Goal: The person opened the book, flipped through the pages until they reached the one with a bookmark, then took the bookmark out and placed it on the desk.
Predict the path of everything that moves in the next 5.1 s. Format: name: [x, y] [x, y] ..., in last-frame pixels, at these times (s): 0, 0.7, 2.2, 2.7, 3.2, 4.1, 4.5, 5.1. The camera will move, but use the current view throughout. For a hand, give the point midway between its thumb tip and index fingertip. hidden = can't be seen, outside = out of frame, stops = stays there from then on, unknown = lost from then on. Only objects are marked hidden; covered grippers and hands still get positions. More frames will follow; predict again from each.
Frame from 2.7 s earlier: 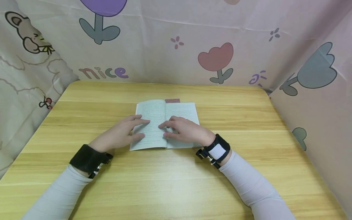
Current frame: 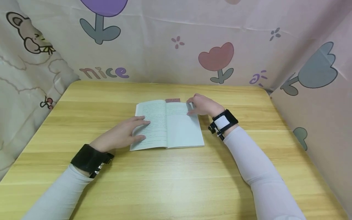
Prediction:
right hand: [184, 109] [184, 108] [192, 113] [192, 114] [191, 108] [175, 111] [169, 117] [163, 125]

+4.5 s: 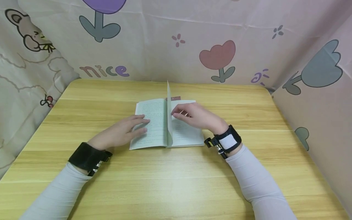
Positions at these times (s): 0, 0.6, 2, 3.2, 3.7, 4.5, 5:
left hand: [143, 126] [136, 118] [140, 124] [140, 127] stops
right hand: [170, 116] [163, 124] [158, 130] [169, 117] [183, 105] [185, 102] [185, 100]

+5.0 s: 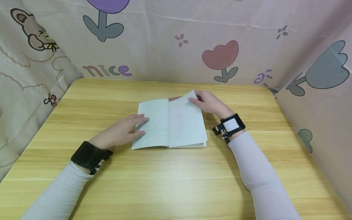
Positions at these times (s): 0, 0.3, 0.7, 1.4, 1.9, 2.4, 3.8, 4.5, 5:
right hand: [188, 100] [185, 94] [179, 99] [168, 114] [162, 122] [160, 126] [157, 128] [168, 116] [180, 109]

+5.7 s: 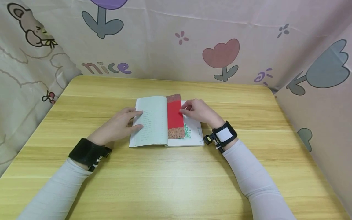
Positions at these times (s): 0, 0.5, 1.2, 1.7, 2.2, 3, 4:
red bookmark with patterned ends: [175, 116] [175, 115] [175, 114] [180, 111] [194, 106] [214, 110] [216, 114]
right hand: [177, 112] [176, 110] [177, 109] [182, 106] [196, 101] [217, 105] [220, 111]

